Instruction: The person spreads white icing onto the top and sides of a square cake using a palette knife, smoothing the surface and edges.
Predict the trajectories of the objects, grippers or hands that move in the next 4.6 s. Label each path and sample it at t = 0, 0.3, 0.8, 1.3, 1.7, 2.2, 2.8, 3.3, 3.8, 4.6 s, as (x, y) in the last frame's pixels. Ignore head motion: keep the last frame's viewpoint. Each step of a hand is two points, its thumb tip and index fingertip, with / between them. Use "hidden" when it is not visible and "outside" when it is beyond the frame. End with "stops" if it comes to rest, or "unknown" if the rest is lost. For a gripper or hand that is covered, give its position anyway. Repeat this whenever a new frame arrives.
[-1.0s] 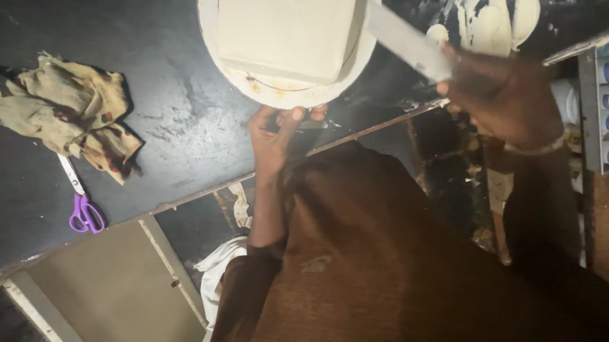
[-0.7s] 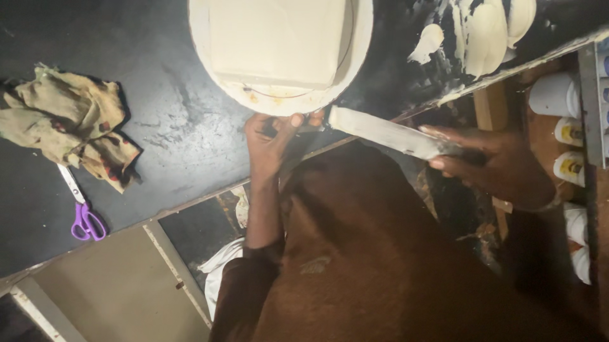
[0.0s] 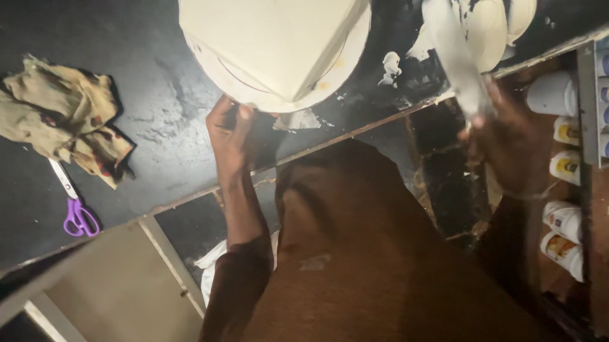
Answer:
palette knife: (459, 62) (425, 11) (383, 123) (427, 125) (459, 34) (411, 37) (431, 66) (445, 85) (400, 94) (488, 61)
square iced cake on white turntable: (274, 43) (268, 36) (274, 31) (287, 38) (273, 40) (271, 32) (264, 43) (273, 44) (271, 35) (269, 44)
left hand: (254, 110)/(261, 95) (276, 106)/(276, 92) (280, 111)/(278, 96) (314, 126)/(310, 98) (252, 107)/(253, 90) (268, 108)/(260, 86) (291, 116)/(281, 92) (285, 118)/(283, 109) (294, 115)/(288, 108) (308, 116)/(288, 86)
right hand: (478, 112)/(479, 78) (451, 48)/outside (442, 147)/(428, 123) (451, 142)/(455, 121) (480, 82)/(484, 45) (446, 86)/(441, 41) (466, 139)/(473, 109) (472, 138)/(463, 111) (461, 122)/(447, 91) (479, 95)/(489, 74)

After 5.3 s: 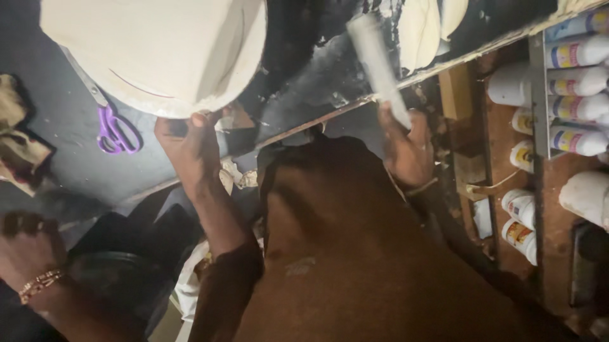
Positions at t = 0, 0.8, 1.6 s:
palette knife: (381, 71) (351, 161) hidden
square iced cake on white turntable: (157, 48) (222, 76) (203, 65)
serrated icing scraper: (235, 118) (235, 118) (223, 110)
left hand: (196, 112)/(187, 86) (206, 146)/(197, 128) (143, 156)/(123, 124)
right hand: (387, 124)/(397, 97) (387, 185)/(379, 163) (182, 136)/(196, 123)

